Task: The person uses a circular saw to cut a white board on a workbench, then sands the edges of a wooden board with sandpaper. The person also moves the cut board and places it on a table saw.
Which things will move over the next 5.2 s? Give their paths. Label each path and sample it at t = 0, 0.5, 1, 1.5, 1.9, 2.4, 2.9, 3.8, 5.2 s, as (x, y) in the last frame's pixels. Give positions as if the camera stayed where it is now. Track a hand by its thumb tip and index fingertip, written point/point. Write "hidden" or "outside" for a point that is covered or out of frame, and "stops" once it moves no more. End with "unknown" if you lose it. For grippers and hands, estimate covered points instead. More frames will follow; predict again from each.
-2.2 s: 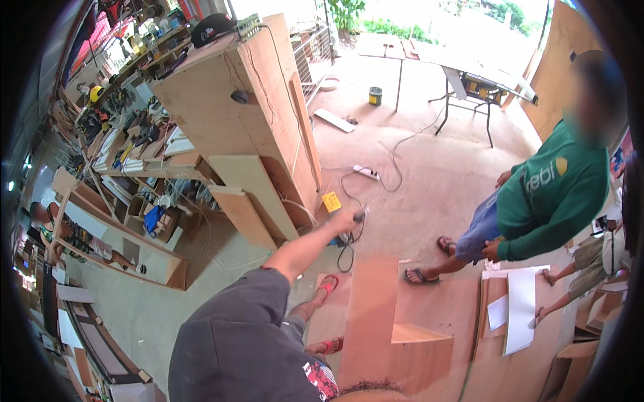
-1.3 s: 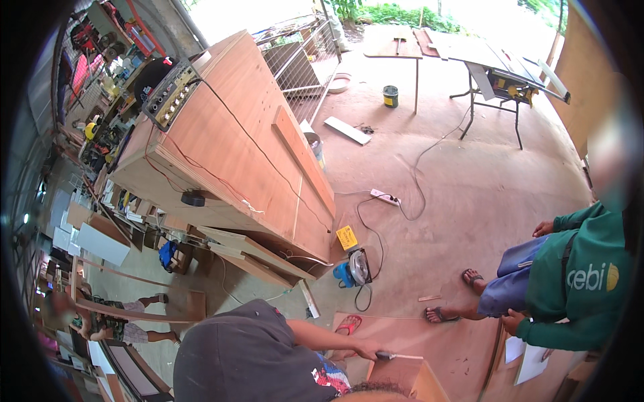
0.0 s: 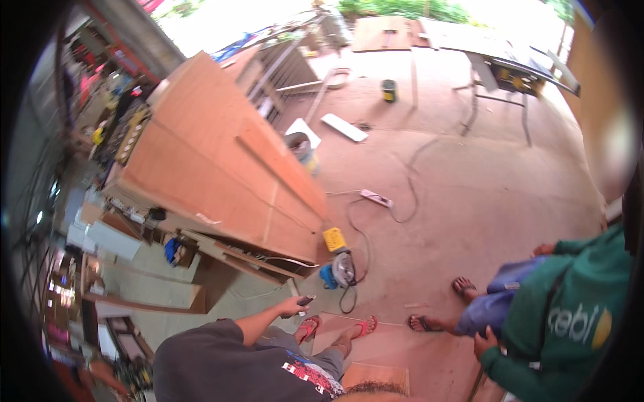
dark gray sandpaper sheet: (306, 300) (326, 302) (324, 350) (359, 377) (367, 376) (366, 379) (319, 379) (325, 324) (336, 353)
long plywood board: (375, 380) (356, 394) outside outside outside outside outside outside outside
left hand: (310, 310)/(309, 304) (322, 313)/(331, 299) (318, 353)/(334, 345) (343, 383)/(368, 386) (354, 384)/(376, 382) (349, 377)/(371, 379) (309, 379)/(331, 389) (322, 336)/(331, 329) (332, 360)/(343, 349)
right hand: (492, 326)/(481, 330) (377, 390)/(380, 395) outside outside outside outside outside outside (346, 395)/(354, 399)

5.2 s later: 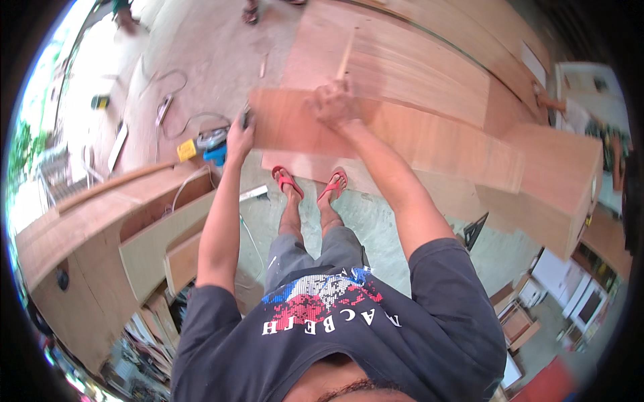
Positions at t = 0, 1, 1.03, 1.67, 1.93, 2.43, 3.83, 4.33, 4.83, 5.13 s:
dark gray sandpaper sheet: (245, 116) (258, 195) (261, 193) (289, 177) (309, 194) (314, 194) (309, 213) (303, 223) (298, 219) (295, 236)
long plywood board: (387, 136) (398, 114) (399, 112) (371, 115) (362, 111) (364, 121) (353, 142) (351, 153) (352, 157) (349, 163)
left hand: (254, 119)/(245, 110) (260, 186)/(264, 183) (261, 183)/(264, 180) (300, 185)/(287, 167) (312, 210)/(306, 181) (323, 209)/(323, 178) (308, 235)/(320, 205) (311, 239)/(317, 213) (307, 230)/(307, 205) (298, 246)/(296, 224)
right hand: (307, 100)/(321, 94) (395, 115)/(417, 107) (391, 111)/(413, 102) (366, 100)/(386, 89) (358, 102)/(378, 93) (364, 104)/(378, 90) (364, 103)/(379, 90) (370, 96)/(384, 83) (371, 90)/(385, 78) (376, 89)/(389, 79)

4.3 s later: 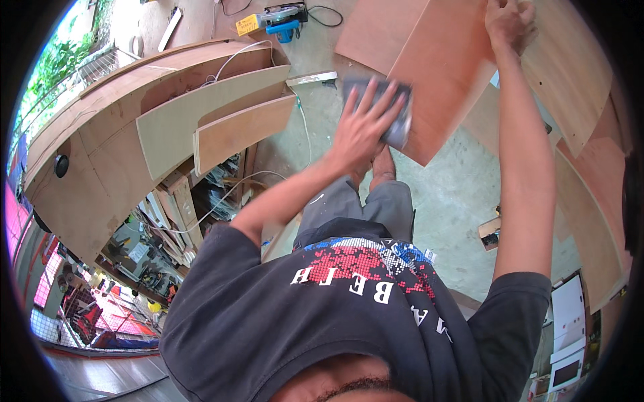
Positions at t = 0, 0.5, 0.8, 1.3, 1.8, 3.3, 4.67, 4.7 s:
dark gray sandpaper sheet: (377, 110) (373, 102) (362, 126) (375, 107) (389, 81) (404, 35) hidden hidden
long plywood board: (458, 48) (457, 54) (451, 62) (458, 66) (463, 59) (474, 6) outside outside
left hand: (382, 135)/(401, 100) (380, 121)/(390, 85) (362, 141)/(367, 109) (378, 128)/(385, 91) (396, 110)/(413, 73) (412, 64)/(427, 24) unknown

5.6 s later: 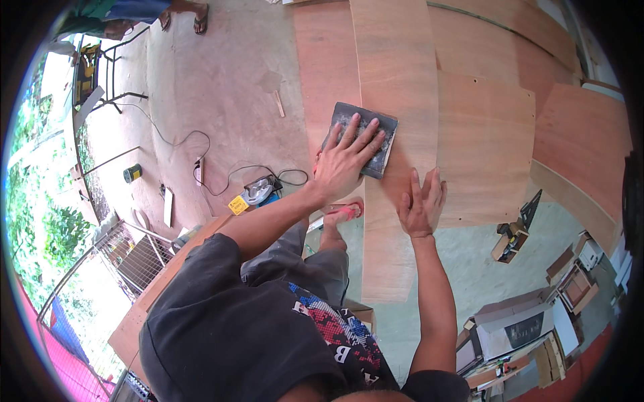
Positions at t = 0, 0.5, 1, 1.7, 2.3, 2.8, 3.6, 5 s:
dark gray sandpaper sheet: (360, 139) (361, 93) outside (386, 148) (346, 34) (333, 1) (358, 72) (354, 58)
long plywood board: (399, 136) (405, 127) (410, 134) (422, 144) (410, 140) (402, 145) stops
left hand: (358, 161)/(383, 135) (368, 101)/(357, 76) outside (393, 173)/(406, 141) (362, 57)/(359, 17) (350, 17)/outside (366, 91)/(353, 56) (369, 68)/(356, 46)
right hand: (406, 193)/(413, 170) (398, 196)/(414, 172) (399, 197)/(416, 173) (436, 166)/(457, 157) (421, 147)/(447, 140) stops

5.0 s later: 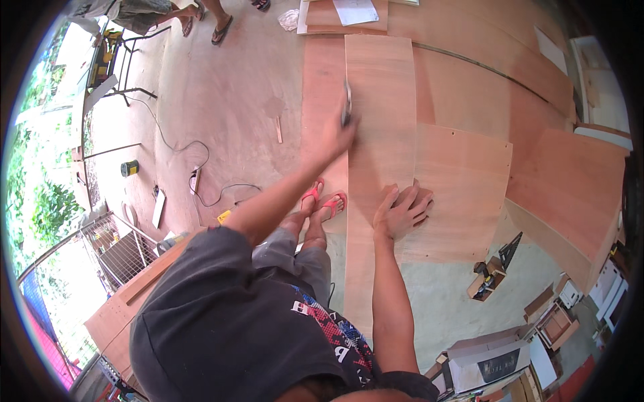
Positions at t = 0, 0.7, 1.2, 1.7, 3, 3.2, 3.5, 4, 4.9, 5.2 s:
dark gray sandpaper sheet: (347, 105) (341, 152) (334, 3) outside (398, 11) (338, 4) (323, 3) (342, 14) (383, 5) (367, 12)
long plywood board: (381, 189) (381, 180) (384, 174) (377, 156) (384, 153) (382, 154) (376, 151) stops
left hand: (359, 116)/(351, 93) (355, 195)/(347, 164) (334, 80)/(367, 55) (364, 70)/(392, 47) (396, 64)/(414, 56) (328, 62)/(355, 44) (307, 56)/(335, 40) (330, 78)/(359, 61) (374, 46)/(386, 40) (346, 50)/(365, 43)
right hand: (397, 187)/(420, 182) (397, 197)/(421, 192) (399, 147)/(425, 158) (390, 123)/(422, 137) (391, 115)/(422, 131) (392, 119)/(422, 133) (389, 119)/(419, 132) (390, 119)/(419, 132) (389, 116)/(419, 129) (387, 113)/(417, 126)

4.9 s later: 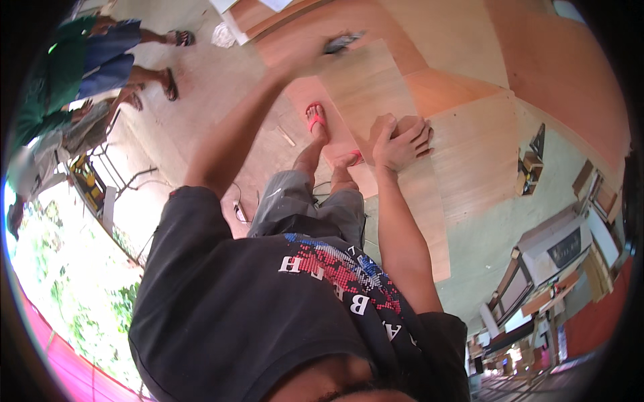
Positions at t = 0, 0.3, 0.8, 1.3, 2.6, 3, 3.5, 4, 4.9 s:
dark gray sandpaper sheet: (343, 43) (331, 66) (401, 41) (224, 156) (493, 218) (506, 214) stops
long plywood board: (394, 156) (395, 158) (395, 163) (396, 171) (399, 152) (384, 131) (384, 172) (439, 199) (435, 206)
left hand: (343, 54)/(349, 35) (320, 77)/(332, 56) (375, 44)/(365, 41) (225, 155)/(221, 153) (469, 170)/(484, 157) (419, 140)/(417, 119) (337, 102)/(327, 102) (429, 115)/(406, 95) (414, 107)/(396, 101)
right hand: (392, 119)/(424, 118) (389, 117)/(421, 117) (387, 115)/(419, 116) (382, 105)/(416, 105) (439, 254)/(431, 252) (449, 249)/(439, 252) (447, 247)/(437, 245) (451, 270)/(444, 263) (451, 273)/(450, 272)

